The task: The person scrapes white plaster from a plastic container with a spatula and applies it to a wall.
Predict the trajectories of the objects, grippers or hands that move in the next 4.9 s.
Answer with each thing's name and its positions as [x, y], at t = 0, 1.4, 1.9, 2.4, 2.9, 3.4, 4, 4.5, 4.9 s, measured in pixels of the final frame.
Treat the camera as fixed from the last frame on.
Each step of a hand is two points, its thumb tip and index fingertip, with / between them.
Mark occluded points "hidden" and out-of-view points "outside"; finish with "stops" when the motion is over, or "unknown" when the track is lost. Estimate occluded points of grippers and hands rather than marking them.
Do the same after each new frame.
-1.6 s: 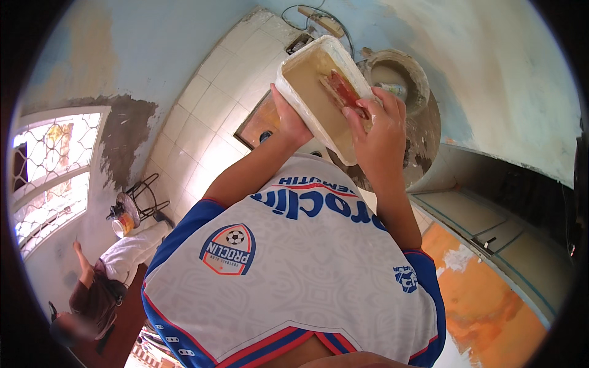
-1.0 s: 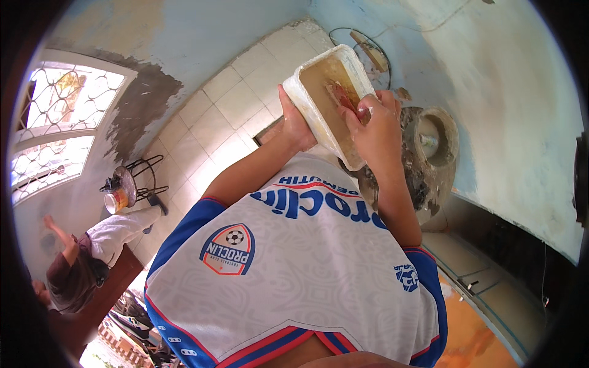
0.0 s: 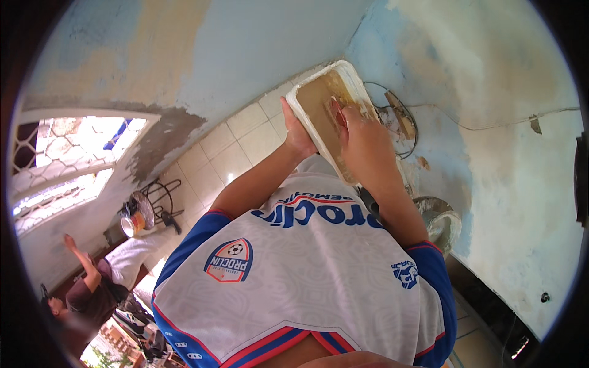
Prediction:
white rectangular plastic container: [331, 115] [326, 72] [334, 77] [338, 72] [327, 65] [321, 60] [319, 55] [334, 62] [351, 70]
red plaster-stained spatula: [338, 113] [332, 57] [338, 56] [359, 54] [337, 47] [317, 42] [344, 37] [345, 32] [362, 39]
left hand: [281, 99]/[328, 89] [309, 39]/[342, 57] [325, 41]/[354, 64] [324, 32]/[360, 64] [316, 26]/[353, 58] [317, 34]/[343, 57] [311, 21]/[346, 51] [321, 21]/[358, 51] [333, 26]/[363, 60]
right hand: [344, 131]/[345, 117] [323, 69]/[337, 60] [328, 63]/[342, 59] [349, 70]/[364, 63] [330, 52]/[337, 53] [308, 52]/[317, 51] [334, 53]/[345, 50] [344, 38]/[359, 37] [367, 54]/[375, 47]

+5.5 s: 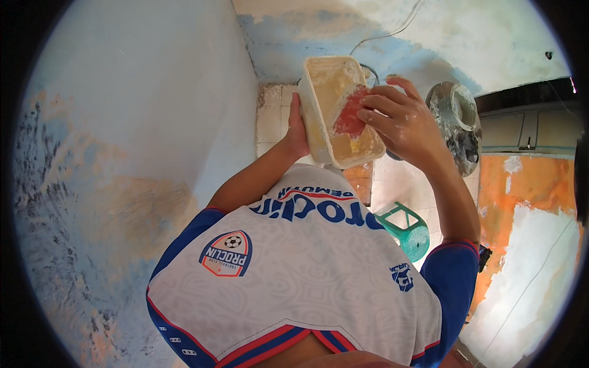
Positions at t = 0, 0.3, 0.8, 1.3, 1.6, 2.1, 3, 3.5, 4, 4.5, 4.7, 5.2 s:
white rectangular plastic container: [339, 110] [335, 110] [329, 110] [318, 101] [320, 101] [324, 101] [336, 117] [335, 117] [345, 123] [339, 115] stops
red plaster-stained spatula: [355, 111] [359, 107] [362, 86] [343, 115] [342, 122] [348, 141] [376, 105] [410, 104] [381, 69] [377, 109] [373, 78] [382, 78]
right hand: [375, 122]/[367, 117] [382, 116]/[374, 110] [372, 96]/[374, 94] [336, 118]/[338, 113] [341, 123]/[342, 119] [348, 139]/[348, 130] [393, 104]/[392, 97] [430, 108]/[431, 104] [401, 79]/[401, 73] [397, 117]/[397, 108] [395, 92]/[396, 82] [401, 91]/[401, 83]

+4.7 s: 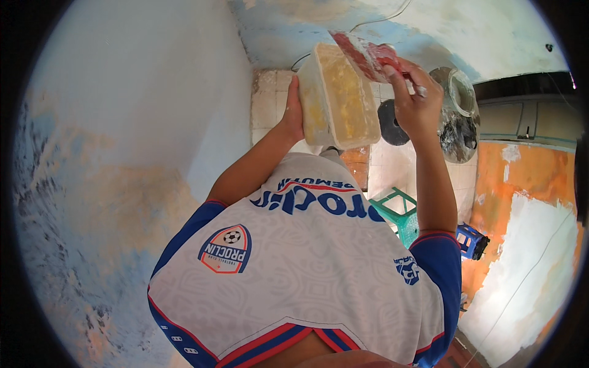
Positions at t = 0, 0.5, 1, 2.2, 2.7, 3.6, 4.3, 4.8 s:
white rectangular plastic container: [338, 98] [338, 97] hidden [404, 31] [406, 31] [425, 50] [425, 59] [420, 52]
red plaster-stained spatula: [366, 58] [376, 58] [389, 87] [465, 32] [462, 21] [459, 14] [455, 23] [456, 51]
right hand: [390, 72]/[391, 62] [397, 71]/[396, 63] [411, 87]/[408, 77] [468, 47]/[475, 48] [467, 34]/[472, 36] [472, 30]/[474, 28] [465, 37]/[471, 39] [469, 61]/[475, 61]

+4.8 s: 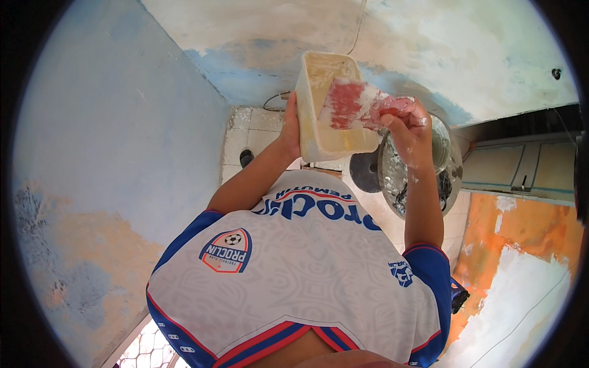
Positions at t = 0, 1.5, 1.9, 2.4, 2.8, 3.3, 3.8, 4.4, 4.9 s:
white rectangular plastic container: [333, 107] [334, 106] [305, 86] [273, 64] [260, 57] [246, 52] [244, 58] [236, 63] [229, 61]
red plaster-stained spatula: [361, 105] [342, 86] [325, 58] [258, 68] [225, 61] [212, 51] [240, 15] [204, 38] [213, 41]
left hand: [292, 89]/[334, 92] [296, 79]/[332, 89] [270, 58]/[305, 67] [242, 46]/[273, 50] [230, 43]/[260, 46] [218, 43]/[248, 44] [214, 43]/[245, 44] [199, 56]/[233, 41] [188, 60]/[223, 41]
right hand: [384, 117]/[397, 115] [367, 96]/[363, 86] [343, 69]/[337, 57] [288, 66]/[272, 57] [245, 60]/[234, 51] [233, 49]/[218, 42] [255, 18]/[255, 10] [218, 40]/[218, 24] [221, 46]/[219, 32]

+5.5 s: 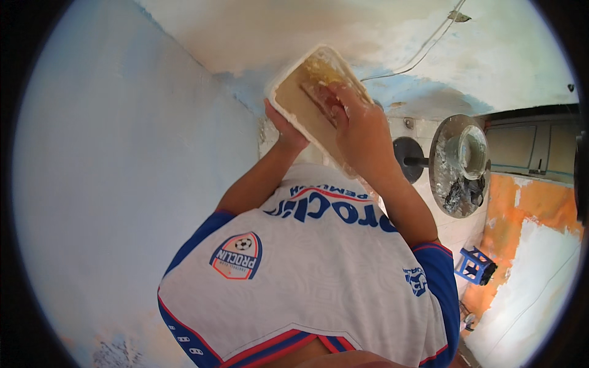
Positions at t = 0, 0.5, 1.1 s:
white rectangular plastic container: [318, 107] [332, 109] [362, 107]
red plaster-stained spatula: [324, 101] [333, 109] [386, 106]
left hand: [268, 96]/[307, 79] [284, 92]/[327, 81] [316, 89]/[356, 78]
right hand: [339, 107]/[333, 87] [348, 114]/[343, 95] [407, 110]/[399, 91]

